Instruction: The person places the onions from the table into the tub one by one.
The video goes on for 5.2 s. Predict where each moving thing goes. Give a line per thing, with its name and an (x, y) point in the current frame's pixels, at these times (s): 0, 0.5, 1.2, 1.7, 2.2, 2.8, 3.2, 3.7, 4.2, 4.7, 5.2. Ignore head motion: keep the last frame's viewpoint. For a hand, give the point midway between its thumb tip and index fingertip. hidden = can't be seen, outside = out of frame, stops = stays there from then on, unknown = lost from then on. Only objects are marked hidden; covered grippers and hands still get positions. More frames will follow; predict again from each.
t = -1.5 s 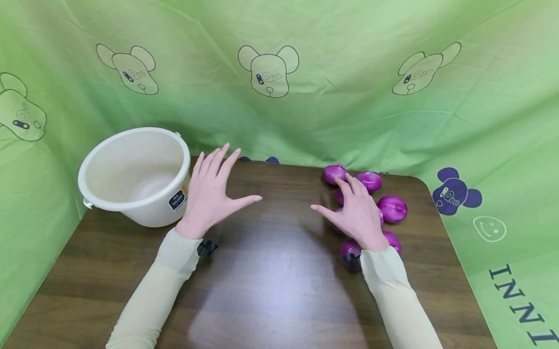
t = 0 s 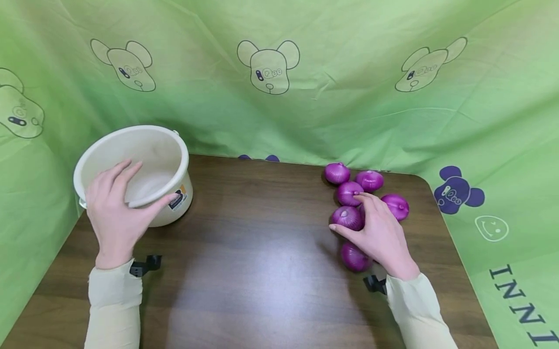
white plastic tub: (134, 175) (134, 175) (137, 175) (159, 172) (198, 173) (239, 189) (250, 200) (265, 215) stops
purple onion: (355, 256) (355, 256) (356, 252) (355, 252) (353, 252) (350, 251) (347, 250) (343, 243) (343, 237) (345, 220) (343, 201)
left hand: (171, 180) (158, 187) (158, 203) (179, 198) (213, 203) (241, 227) (246, 242) (252, 249) (244, 236) stops
right hand: (357, 212) (364, 231) (364, 251) (364, 251) (362, 250) (358, 249) (355, 248) (351, 241) (349, 235) (352, 219) (352, 199)

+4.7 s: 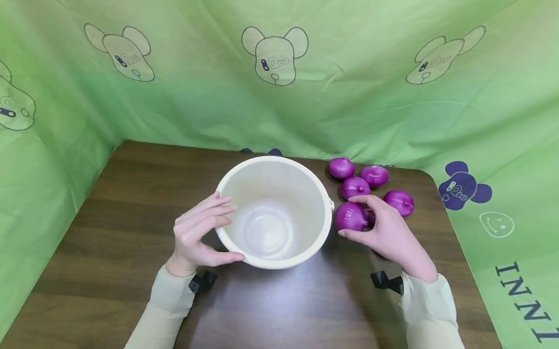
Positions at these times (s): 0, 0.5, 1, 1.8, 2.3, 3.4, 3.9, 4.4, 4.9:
purple onion: (352, 218) (350, 198) (351, 186) (347, 177) (332, 180) (301, 202) (274, 216) (251, 238) (251, 238)
right hand: (359, 216) (360, 196) (362, 185) (361, 176) (346, 180) (316, 201) (317, 198) (327, 197) (345, 194)

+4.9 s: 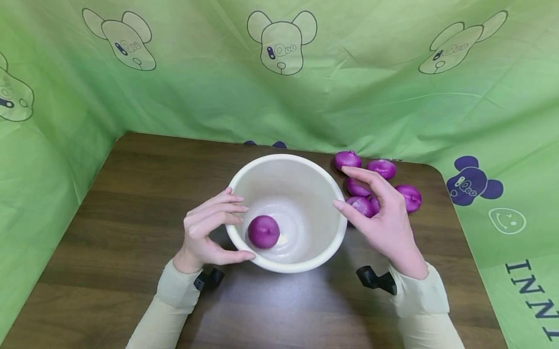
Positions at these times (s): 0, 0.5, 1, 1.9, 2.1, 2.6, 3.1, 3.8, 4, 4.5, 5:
right hand: (355, 189) (375, 184) (391, 187) (414, 187) (416, 189) (420, 196) (422, 204) (416, 218) (413, 222) (406, 230) (405, 232)

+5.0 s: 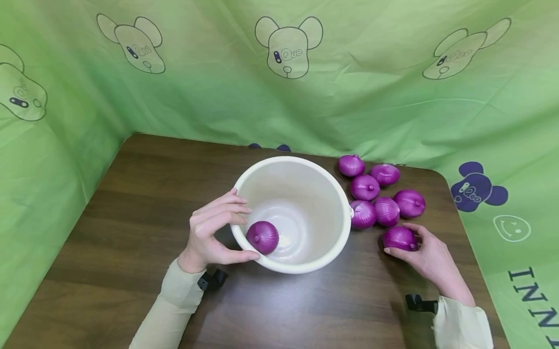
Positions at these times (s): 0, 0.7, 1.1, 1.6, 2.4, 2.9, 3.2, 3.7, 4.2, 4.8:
purple onion: (400, 240) (402, 240) (406, 238) (408, 233) (406, 224) (404, 218) (403, 215) (400, 209) (396, 203) (395, 194)
right hand: (409, 236) (413, 235) (416, 233) (419, 228) (418, 219) (416, 214) (414, 211) (411, 206) (408, 199) (405, 192)

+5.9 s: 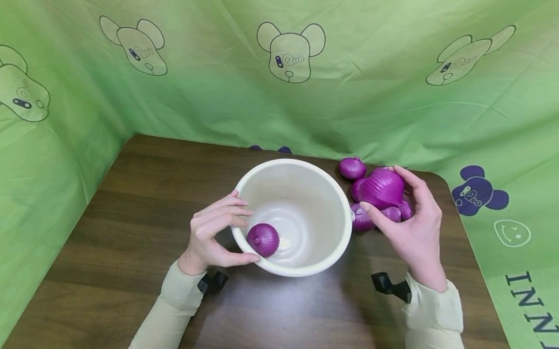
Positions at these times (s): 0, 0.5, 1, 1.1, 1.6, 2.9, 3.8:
purple onion: (382, 190) (372, 188) (363, 189) (360, 190) (346, 195) (277, 213) (277, 213)
right hand: (393, 186) (384, 186) (375, 187) (373, 188) (358, 195) (351, 202) (367, 199)

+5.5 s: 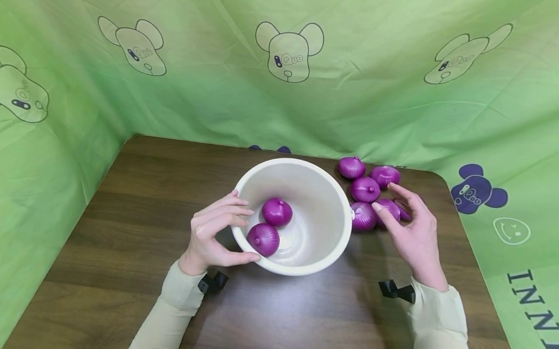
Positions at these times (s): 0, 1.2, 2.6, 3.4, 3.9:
right hand: (396, 195) (384, 209) (375, 216) (369, 215) (369, 216)

